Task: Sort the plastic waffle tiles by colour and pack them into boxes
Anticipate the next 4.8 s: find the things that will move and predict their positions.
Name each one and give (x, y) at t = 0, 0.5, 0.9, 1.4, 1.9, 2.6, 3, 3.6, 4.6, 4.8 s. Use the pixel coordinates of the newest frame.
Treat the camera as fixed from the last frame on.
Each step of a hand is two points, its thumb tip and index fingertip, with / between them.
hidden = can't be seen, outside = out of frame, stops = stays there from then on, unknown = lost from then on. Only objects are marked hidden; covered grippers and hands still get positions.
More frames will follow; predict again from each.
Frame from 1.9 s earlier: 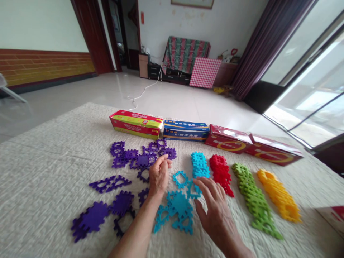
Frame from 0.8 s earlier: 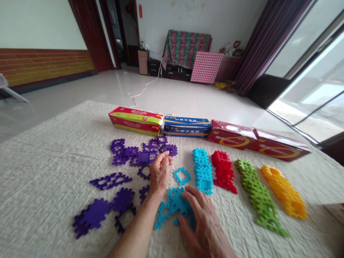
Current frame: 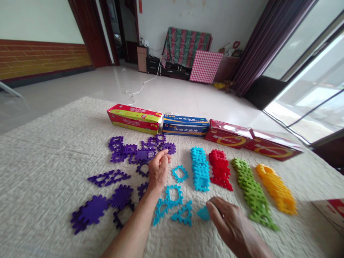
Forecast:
solid cyan square tile: (204, 213) (203, 206) (202, 189) hidden hidden (202, 188) hidden hidden hidden hidden
cyan square frame tile: (180, 173) (180, 173) (180, 173) (180, 173) (182, 175) (205, 200) (202, 192) (204, 190) stops
cyan arch-hole square tile: (174, 194) (174, 194) (174, 194) (174, 194) (174, 194) (174, 194) (174, 194) (174, 194) (201, 205) (220, 205)
right hand: (207, 202)/(211, 218) (200, 212)/(205, 199) (209, 197)/(202, 182) (192, 184)/(182, 178) (190, 177)/(179, 173) (212, 199)/(206, 187) (209, 192)/(205, 179) (191, 214)/(182, 205) (203, 214)/(199, 200) (222, 214)/(215, 202)

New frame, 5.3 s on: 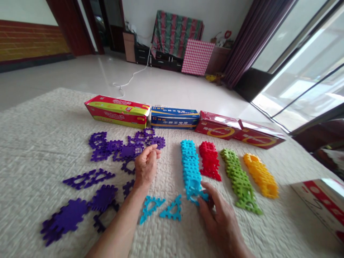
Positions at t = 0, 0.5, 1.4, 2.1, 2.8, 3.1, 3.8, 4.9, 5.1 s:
cyan arch-hole square tile: (198, 195) (197, 196) (193, 189) stops
cyan triangle tile: (173, 210) (173, 210) (171, 209) (171, 225) (191, 197) (190, 198) (196, 200) (196, 200) hidden
cyan triangle tile: (150, 207) (150, 207) (150, 207) (150, 207) (150, 207) (150, 207) (155, 205) (159, 218) (186, 203)
right hand: (203, 199)/(201, 187) (205, 194)/(205, 188) (184, 233)/(169, 218) (176, 241)/(169, 219) (199, 206)/(190, 194) (196, 213)/(187, 203) (163, 209)/(160, 212) (171, 213)/(158, 207) (193, 210)/(189, 195)

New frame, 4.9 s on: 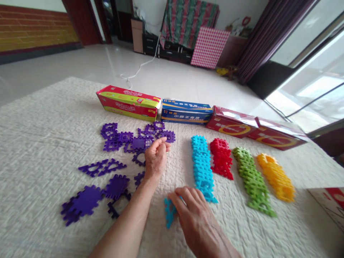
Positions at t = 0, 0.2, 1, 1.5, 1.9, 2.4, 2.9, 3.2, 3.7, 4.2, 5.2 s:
cyan triangle tile: (170, 211) (198, 199) hidden hidden hidden (208, 204) stops
purple square frame tile: (140, 158) (140, 158) (140, 158) (140, 158) (140, 158) (140, 158) (140, 158) (140, 158) (140, 158) (142, 165) (156, 189)
left hand: (165, 144)/(166, 139) (166, 143)/(166, 139) (165, 143)/(167, 139) (164, 142)/(166, 139) (165, 142)/(167, 139) (166, 142)/(167, 138) (165, 144)/(167, 138) (165, 144)/(167, 138) (167, 143)/(170, 139) (134, 121)/(134, 117) (156, 129)/(160, 128)
right hand: (182, 207)/(169, 200) (205, 207)/(202, 192) (183, 181)/(178, 173) (177, 167)/(174, 159) (173, 167)/(171, 159) stops

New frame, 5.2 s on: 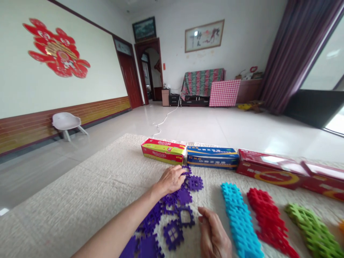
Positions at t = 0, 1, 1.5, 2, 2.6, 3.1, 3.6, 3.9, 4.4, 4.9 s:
solid purple square tile: (129, 249) (129, 249) (129, 249) (129, 249) outside (181, 216) hidden hidden hidden hidden
solid dark purple square tile: (148, 247) (148, 247) (148, 247) (148, 247) outside (186, 213) (169, 210) stops
solid purple square tile: (184, 196) (184, 196) (184, 196) (184, 196) (184, 196) (184, 196) (210, 200) (211, 202) hidden hidden
left hand: (183, 175)/(186, 173) (137, 196)/(141, 190) (161, 194)/(163, 187) (158, 219)/(158, 200) outside/(175, 244) (184, 214)/(187, 204) (208, 205)/(207, 190) (205, 207)/(206, 196) (200, 203)/(200, 194) (202, 202)/(203, 194)
right hand: (203, 219)/(199, 211) (197, 222)/(194, 211) (193, 225)/(190, 209) (197, 222)/(194, 210) (197, 222)/(193, 212) (202, 220)/(197, 210) (212, 224)/(209, 208) (212, 225)/(206, 213) (200, 255)/(191, 257) (197, 255)/(185, 250)

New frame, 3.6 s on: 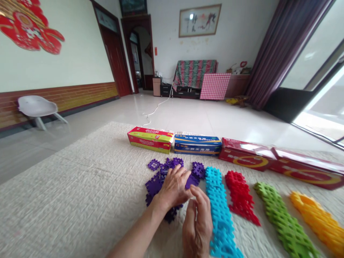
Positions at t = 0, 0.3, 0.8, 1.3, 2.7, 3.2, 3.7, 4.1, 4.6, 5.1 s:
purple open square tile: hidden hidden hidden hidden hidden hidden (189, 174) (193, 175) (192, 182) (193, 174)
left hand: (191, 187)/(191, 174) (189, 189)/(190, 180) (184, 186)/(185, 178) (186, 185)/(187, 178) (175, 176)/(178, 166) (188, 178)/(191, 171) (176, 173)/(180, 166) (190, 176)/(197, 177) (191, 183)/(198, 173) (187, 176)/(197, 166)
right hand: (193, 203)/(191, 189) (193, 204)/(188, 193) (180, 229)/(172, 232) (178, 229)/(168, 226) (180, 224)/(170, 226) (181, 228)/(170, 227) (180, 227)/(170, 225) (179, 231)/(170, 227) (175, 229)/(169, 226) (176, 227)/(170, 227)

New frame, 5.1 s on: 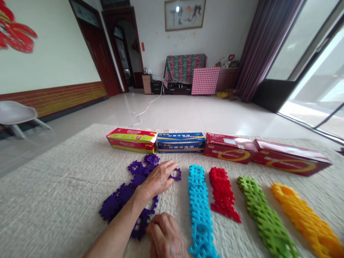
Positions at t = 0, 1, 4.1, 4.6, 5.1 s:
purple open square tile: hidden hidden (163, 164) (172, 167) (175, 172)
left hand: (169, 176)/(180, 165) (172, 172)/(174, 162) (161, 172)/(169, 159) (171, 173)/(177, 159) (169, 181)/(176, 161)

